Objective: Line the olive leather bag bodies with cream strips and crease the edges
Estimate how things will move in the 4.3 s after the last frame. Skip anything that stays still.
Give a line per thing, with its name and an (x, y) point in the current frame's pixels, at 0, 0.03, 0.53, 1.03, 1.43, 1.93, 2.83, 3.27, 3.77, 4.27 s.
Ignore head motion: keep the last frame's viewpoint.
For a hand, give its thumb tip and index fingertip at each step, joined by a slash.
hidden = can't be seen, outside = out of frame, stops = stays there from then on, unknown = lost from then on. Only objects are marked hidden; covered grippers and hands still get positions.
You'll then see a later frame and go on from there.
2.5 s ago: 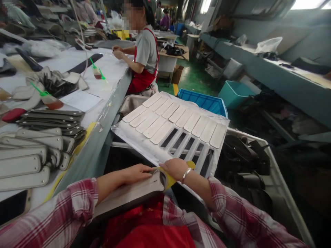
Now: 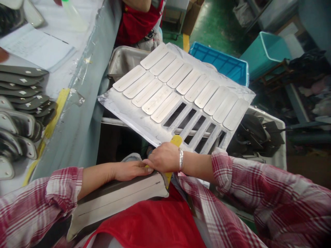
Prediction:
yellow plastic creasing tool: (171, 158) (171, 159) (168, 158) (166, 153) (171, 153) (177, 160) (182, 182) (187, 183) (186, 165) (196, 230)
olive leather bag body with cream lining: (119, 201) (119, 201) (120, 201) (121, 199) (123, 201) (131, 198) (126, 201) (125, 202) (125, 203) (117, 201)
left hand: (154, 169)/(157, 173) (154, 169)/(157, 173) (152, 170)/(156, 170) (154, 168)/(155, 171) (161, 172)/(161, 172) (167, 173)/(167, 172) (162, 174)/(168, 170) (161, 185)/(162, 167) (147, 188)/(147, 162) (166, 196)/(158, 160)
right hand: (145, 162)/(154, 162) (144, 162)/(153, 162) (142, 163)/(151, 162) (141, 164)/(150, 161) (148, 167)/(156, 162) (154, 167)/(160, 165) (162, 171)/(162, 168) (165, 171)/(174, 171) (175, 153)/(181, 158) (192, 224)/(179, 210)

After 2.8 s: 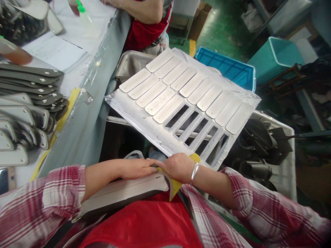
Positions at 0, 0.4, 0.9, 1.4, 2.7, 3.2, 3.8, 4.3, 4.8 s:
yellow plastic creasing tool: (178, 179) (184, 181) (183, 163) (189, 227) (172, 192) (180, 195) (191, 199) (190, 180) (167, 150)
olive leather bag body with cream lining: (124, 192) (123, 193) (123, 193) (116, 192) (112, 193) (109, 191) (110, 195) (111, 195) (108, 188)
left hand: (159, 170)/(166, 167) (157, 179)/(160, 164) (144, 181)/(146, 158) (162, 191)/(156, 156) (152, 185)/(159, 160) (146, 191)/(155, 163) (146, 199)/(144, 166) (152, 195)/(151, 167) (155, 193)/(153, 166)
right hand: (160, 167)/(160, 165) (162, 166)/(172, 168) (174, 151)/(180, 157) (185, 219)/(174, 206) (165, 192)/(167, 185) unknown

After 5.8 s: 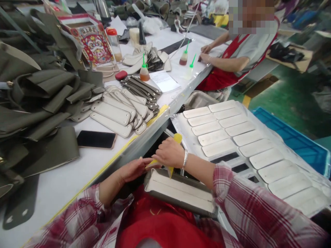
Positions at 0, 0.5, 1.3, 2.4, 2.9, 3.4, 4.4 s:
yellow plastic creasing tool: (170, 157) (158, 156) (157, 155) (172, 169) (173, 175) (184, 171) (197, 239)
olive leather bag body with cream lining: (180, 193) (180, 190) (184, 193) (179, 195) (173, 192) (177, 194) (179, 208)
right hand: (153, 157)/(160, 157) (144, 165)/(149, 163) (141, 173)/(149, 168) (153, 167)/(159, 170) (158, 164)/(166, 168) (176, 162)/(171, 154) (193, 227)/(190, 225)

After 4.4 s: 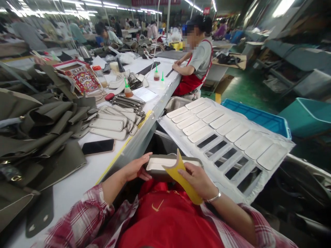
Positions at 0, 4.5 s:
yellow plastic creasing tool: (184, 178) (161, 186)
olive leather bag body with cream lining: (171, 167) (180, 167)
left hand: (150, 157)/(152, 154) (162, 150)/(158, 146)
right hand: (179, 170)/(179, 173) (162, 174)/(158, 182)

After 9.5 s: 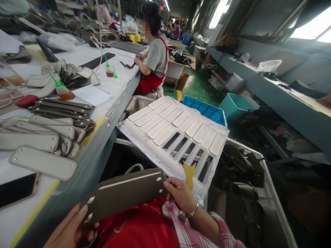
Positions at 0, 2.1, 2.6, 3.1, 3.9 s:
olive leather bag body with cream lining: (124, 178) (131, 175) (126, 178) stops
olive base panel with metal studs: (127, 196) (132, 187) (128, 188) stops
right hand: (162, 181)/(164, 188) (165, 176)/(166, 181) stops

